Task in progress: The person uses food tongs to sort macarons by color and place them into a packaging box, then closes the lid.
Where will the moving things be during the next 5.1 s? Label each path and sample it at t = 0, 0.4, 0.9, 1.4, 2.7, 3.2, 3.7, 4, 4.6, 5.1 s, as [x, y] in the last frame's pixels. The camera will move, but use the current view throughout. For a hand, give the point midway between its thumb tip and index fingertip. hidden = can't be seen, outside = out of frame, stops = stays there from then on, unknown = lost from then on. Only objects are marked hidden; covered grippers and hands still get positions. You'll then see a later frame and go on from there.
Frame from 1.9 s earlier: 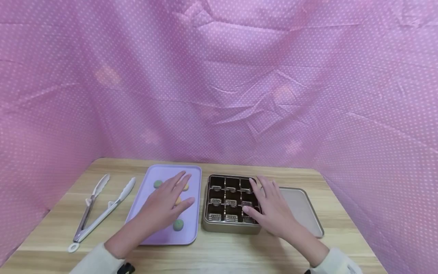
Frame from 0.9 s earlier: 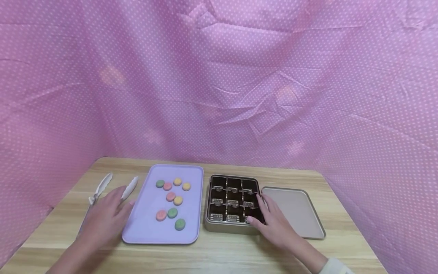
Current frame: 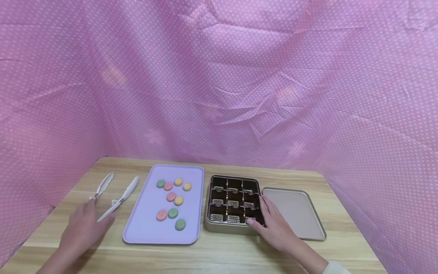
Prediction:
white and steel food tongs: [103, 205] [103, 205] [104, 204] [102, 207] [130, 208] [129, 209] [129, 209] [129, 209] [129, 209] [133, 209]
left hand: [102, 203] [98, 209] [97, 206] [98, 205] [128, 207] [128, 210] [128, 211] [128, 211] [129, 212] [133, 210]

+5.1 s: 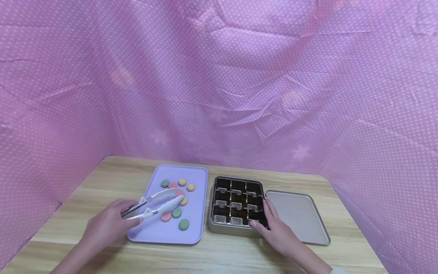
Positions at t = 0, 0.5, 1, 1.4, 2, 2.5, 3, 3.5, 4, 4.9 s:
white and steel food tongs: [140, 208] [155, 211] [171, 217] [175, 219] [178, 220] [162, 220] [139, 226] [122, 234] [121, 236] [118, 237]
pink macaron: [179, 193] [197, 197] [214, 206] [218, 209] [221, 219] stops
left hand: [138, 209] [154, 212] [170, 219] [174, 220] [176, 220] [161, 219] [139, 226] [121, 232] [119, 234] [116, 235]

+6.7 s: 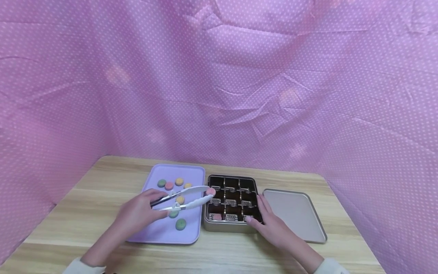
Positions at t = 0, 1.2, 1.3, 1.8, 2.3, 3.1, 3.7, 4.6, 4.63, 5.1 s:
white and steel food tongs: [170, 202] [179, 200] [178, 200] [166, 198] [144, 199] [129, 205] [133, 201] [136, 200] [136, 200] [139, 197]
pink macaron: [211, 192] [217, 201] stops
left hand: [167, 202] [175, 199] [174, 199] [163, 197] [143, 198] [125, 205] [130, 200] [134, 199] [134, 199] [137, 197]

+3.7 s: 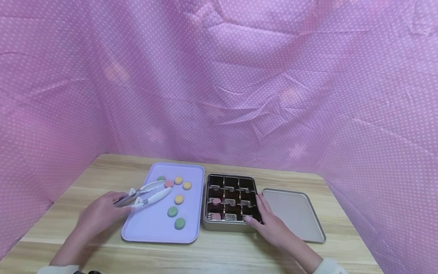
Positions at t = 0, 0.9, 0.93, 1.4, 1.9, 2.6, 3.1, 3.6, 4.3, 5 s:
white and steel food tongs: [132, 200] [135, 200] [135, 200] [139, 197] [151, 193] [176, 186] [182, 187] [181, 186] [166, 186] [153, 189]
pink macaron: [169, 183] [171, 183] [171, 183] [175, 181] [189, 178] [211, 176] [217, 178] [216, 187] stops
left hand: [129, 200] [133, 199] [134, 199] [136, 196] [149, 192] [172, 186] [179, 186] [177, 185] [163, 185] [149, 188]

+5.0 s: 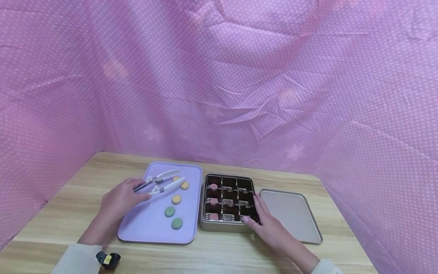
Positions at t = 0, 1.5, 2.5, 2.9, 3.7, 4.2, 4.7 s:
white and steel food tongs: [151, 188] [143, 192] [156, 193] [171, 196] [190, 210] [192, 211] [186, 205]
yellow macaron: [176, 179] [176, 179] [195, 181] [212, 187] [230, 208] [232, 210] [228, 217]
left hand: [146, 187] [140, 193] [155, 192] [169, 196] [187, 210] [189, 209] [182, 204]

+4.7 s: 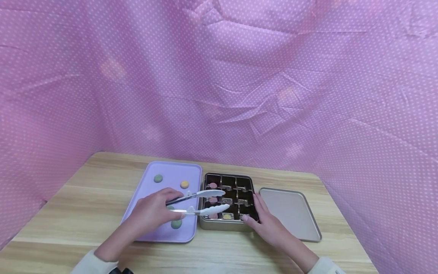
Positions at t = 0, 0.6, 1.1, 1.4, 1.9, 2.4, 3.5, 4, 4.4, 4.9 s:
white and steel food tongs: [185, 205] [169, 198] [158, 193] [153, 191] [151, 192] [149, 194] [149, 193] [154, 191] [162, 190] [178, 193]
yellow macaron: [184, 184] [184, 184] [184, 184] [184, 184] [184, 184] [184, 182] [184, 181] [191, 179] [201, 179] [217, 185]
left hand: [182, 204] [165, 197] [156, 192] [152, 191] [148, 193] [145, 194] [146, 193] [153, 191] [161, 189] [176, 193]

